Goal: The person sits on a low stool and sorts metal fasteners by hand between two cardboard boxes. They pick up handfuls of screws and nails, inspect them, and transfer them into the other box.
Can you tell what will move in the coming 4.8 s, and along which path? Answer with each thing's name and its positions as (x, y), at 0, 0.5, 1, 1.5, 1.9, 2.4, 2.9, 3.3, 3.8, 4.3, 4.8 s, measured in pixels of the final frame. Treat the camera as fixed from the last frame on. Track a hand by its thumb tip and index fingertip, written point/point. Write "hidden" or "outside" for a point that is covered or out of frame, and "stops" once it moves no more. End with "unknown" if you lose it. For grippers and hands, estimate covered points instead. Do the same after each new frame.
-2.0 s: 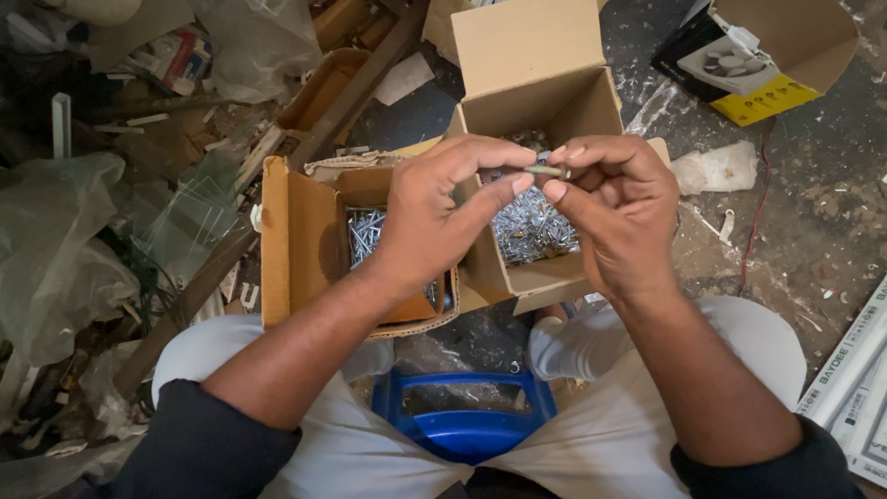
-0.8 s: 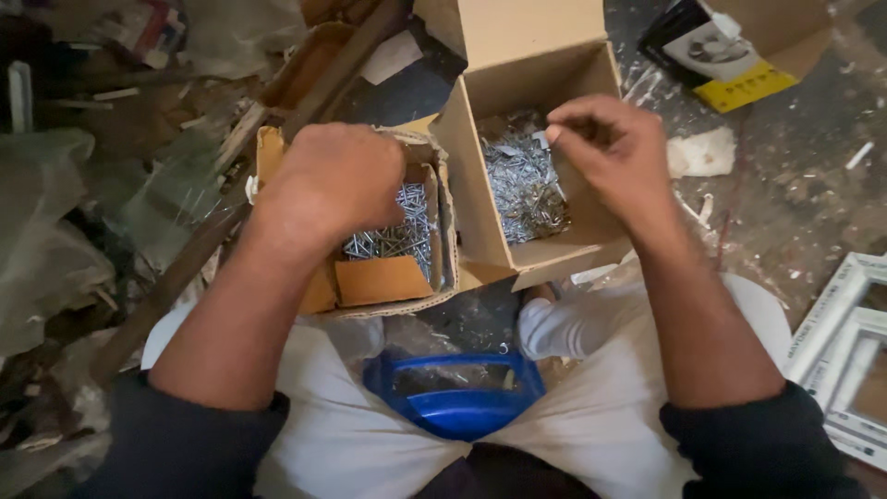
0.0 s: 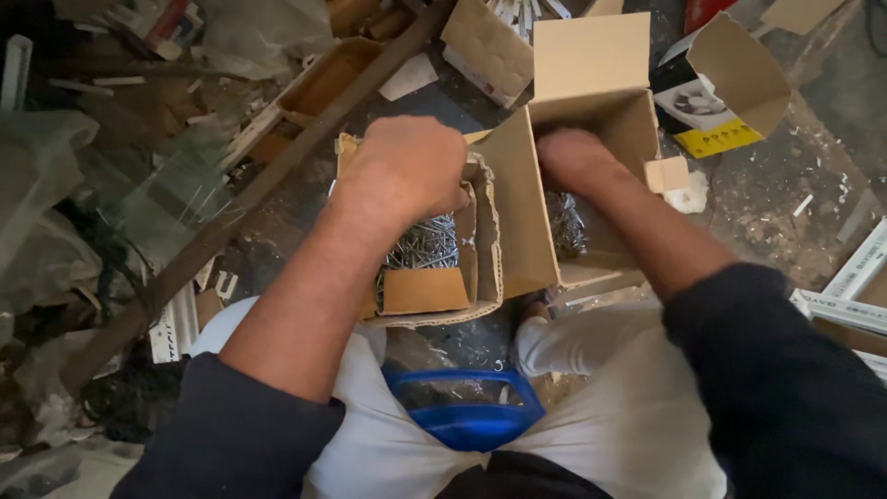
small white plastic piece: hidden (574, 167) (577, 182) (575, 181) (547, 232) hidden hidden hidden hidden hidden hidden
left hand: (458, 201)/(435, 174) (553, 182)/(553, 150) (562, 184)/(560, 170) (555, 188)/(558, 173) (539, 173)/(542, 156) (543, 313)/(537, 294) (547, 208)/(530, 189) (551, 225)/(537, 201) (530, 214)/(517, 188) (536, 215)/(523, 191) (536, 213)/(525, 189)
right hand: (525, 172)/(531, 164) (594, 173)/(586, 166) (598, 181)/(599, 168) (584, 207)/(582, 166) (568, 236)/(567, 230) (566, 230)/(553, 208) (536, 248)/(537, 242) (546, 270)/(535, 252) (578, 227)/(540, 199) (718, 127)/(743, 126) (529, 266)/(521, 246)

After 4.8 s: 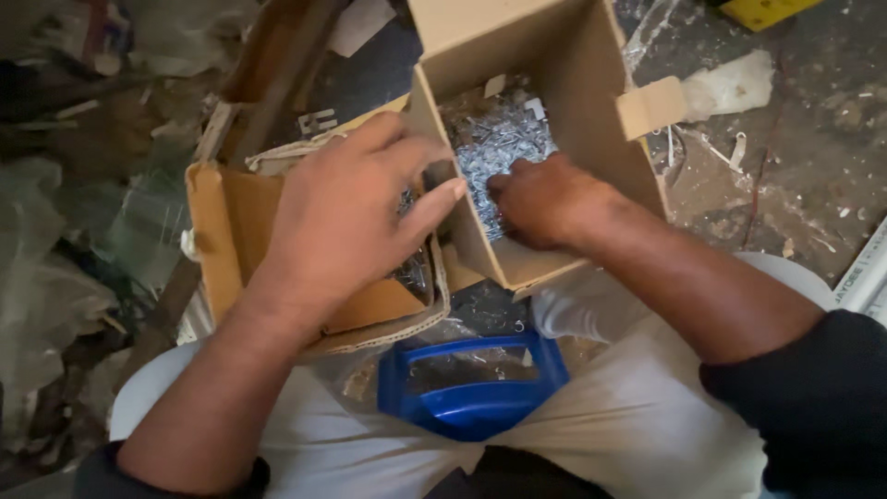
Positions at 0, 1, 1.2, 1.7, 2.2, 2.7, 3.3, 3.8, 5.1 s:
left hand: (463, 191)/(445, 160) (457, 192)/(440, 160) (454, 189)/(440, 157) (473, 178)/(464, 145) (469, 188)/(460, 153) (477, 214)/(476, 180) (504, 228)/(499, 197) (483, 214)/(484, 182) (500, 144)/(497, 113)
right hand: (517, 225)/(507, 202) (581, 179)/(522, 142) (620, 131)/(561, 86) (597, 132)/(545, 92) (744, 4)/outside (539, 181)/(503, 167) (537, 204)/(503, 166) (518, 164)/(508, 159) (551, 110)/(525, 96)

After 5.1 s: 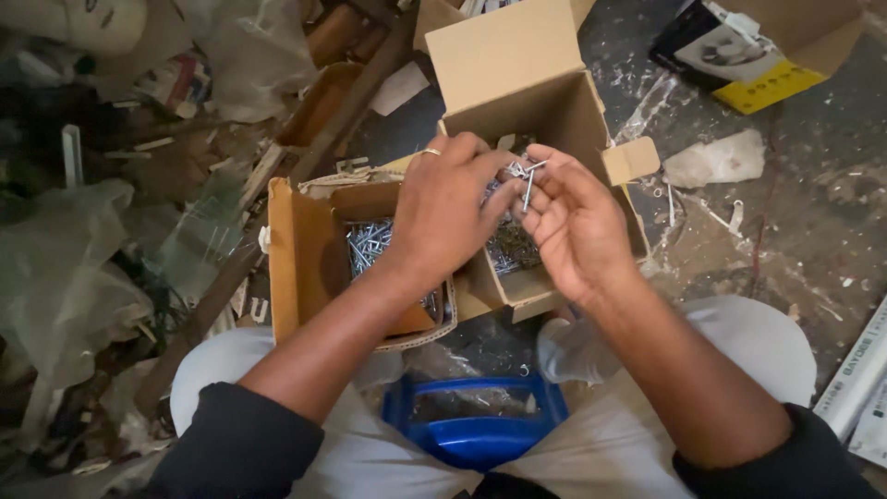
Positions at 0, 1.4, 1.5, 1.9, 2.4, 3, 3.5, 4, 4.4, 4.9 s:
small bunch of silver screws: (525, 177) (551, 158) (559, 155) (537, 172) (531, 178) (542, 182) (537, 186) (535, 185) (531, 175) (552, 185)
left hand: (512, 190)/(510, 165) (502, 163)/(496, 159) (501, 164)/(494, 161) (523, 181)/(514, 165) (513, 187)/(499, 181) (504, 176)/(498, 179) (508, 168)/(513, 148) (468, 144)/(486, 144) (491, 148)/(515, 161) (508, 169)/(510, 166)
right hand: (556, 166)/(535, 154) (556, 153)/(556, 133) (565, 149)/(564, 128) (544, 166)/(542, 147) (533, 176)/(532, 159) (550, 171)/(550, 163) (552, 165)/(534, 157) (551, 160)/(540, 154) (544, 158)/(542, 169) (571, 161)/(563, 148)

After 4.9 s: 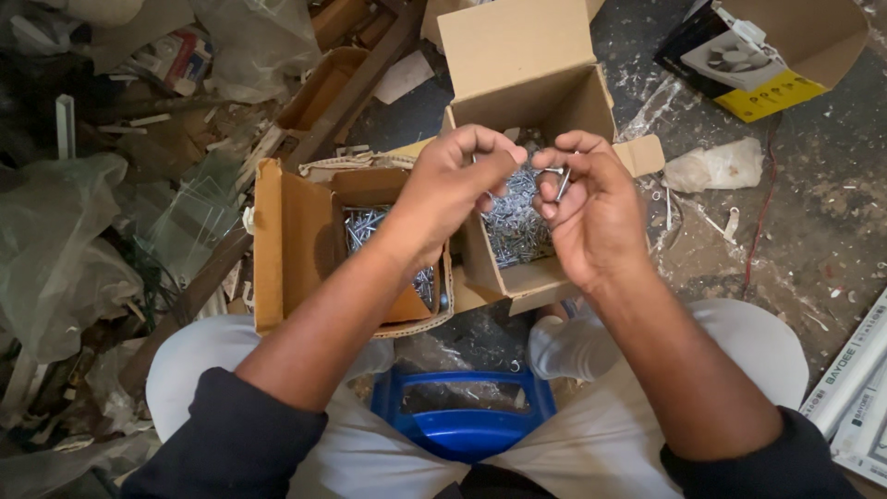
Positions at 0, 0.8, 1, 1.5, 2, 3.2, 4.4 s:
small bunch of silver screws: (557, 179) (557, 180) (558, 176) (574, 167) (584, 167) (547, 185) (530, 170)
left hand: (514, 159)/(516, 158) (535, 176)/(536, 182) (527, 170)/(531, 171) (421, 143)/(433, 152) (373, 228)/(392, 228) (524, 223)/(527, 202) (508, 219)/(501, 192)
right hand: (577, 155)/(570, 141) (553, 164)/(564, 125) (578, 152)/(565, 121) (575, 159)/(576, 117) (586, 161)/(588, 115) (551, 179)/(549, 123) (527, 171)/(523, 149)

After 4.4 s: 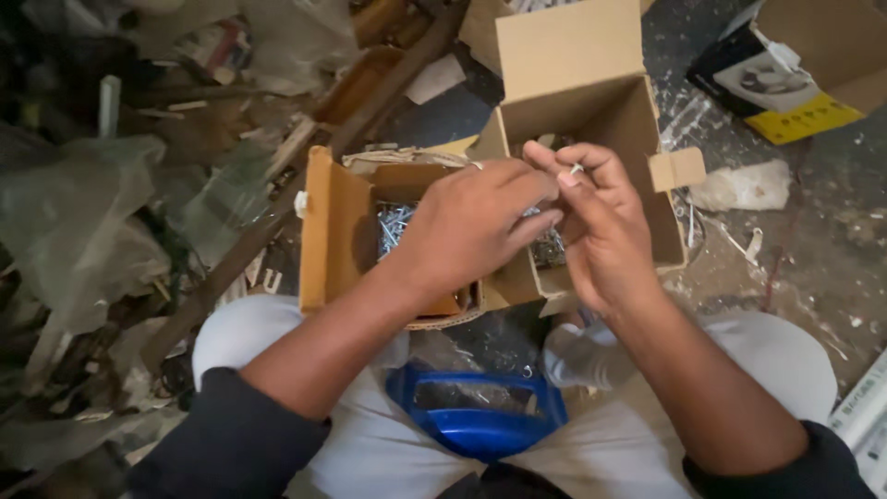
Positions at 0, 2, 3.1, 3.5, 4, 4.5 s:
left hand: (549, 219)/(544, 192) (418, 237)/(422, 213) (511, 166)/(510, 150) stops
right hand: (569, 174)/(566, 153) (645, 98)/(637, 98) (504, 213)/(504, 206) (517, 224)/(506, 199) (528, 230)/(513, 214) (545, 224)/(531, 216)

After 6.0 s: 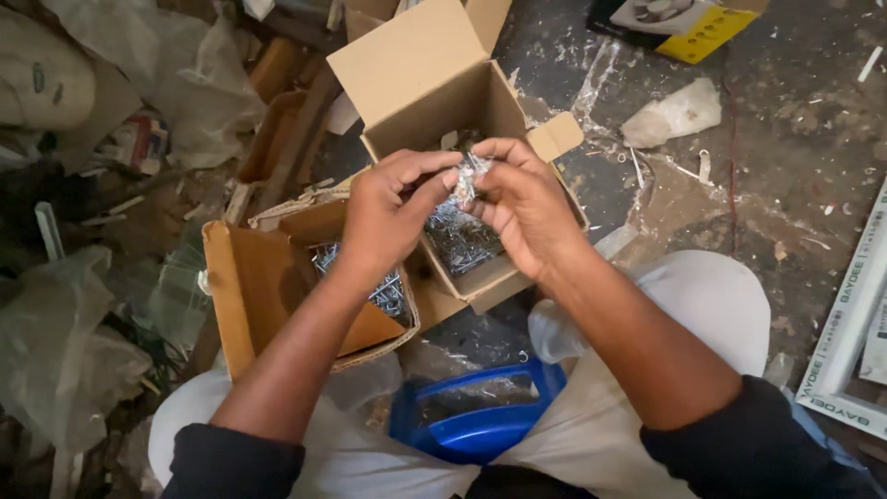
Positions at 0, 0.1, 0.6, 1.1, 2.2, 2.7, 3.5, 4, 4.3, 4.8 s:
clump of screws with white shavings: (470, 179) (472, 184) (475, 178) (491, 166) (489, 168) (497, 164) (488, 169) (489, 179) (493, 170) (502, 163)
left hand: (449, 179)/(454, 157) (451, 182)/(455, 160) (446, 180)/(445, 163) (432, 166)/(441, 151) (437, 175)/(436, 157) (350, 249)/(360, 237) (486, 203)/(468, 136) (469, 181)/(466, 165) (461, 167)/(452, 155) (472, 182)/(462, 155)
right hand: (485, 170)/(481, 153) (496, 157)/(480, 151) (507, 143)/(481, 156) (529, 137)/(504, 142) (525, 139)/(502, 142) (537, 134)/(512, 138) (534, 139)/(502, 144) (522, 146)/(492, 151) (534, 141)/(504, 143) (536, 143)/(513, 132)

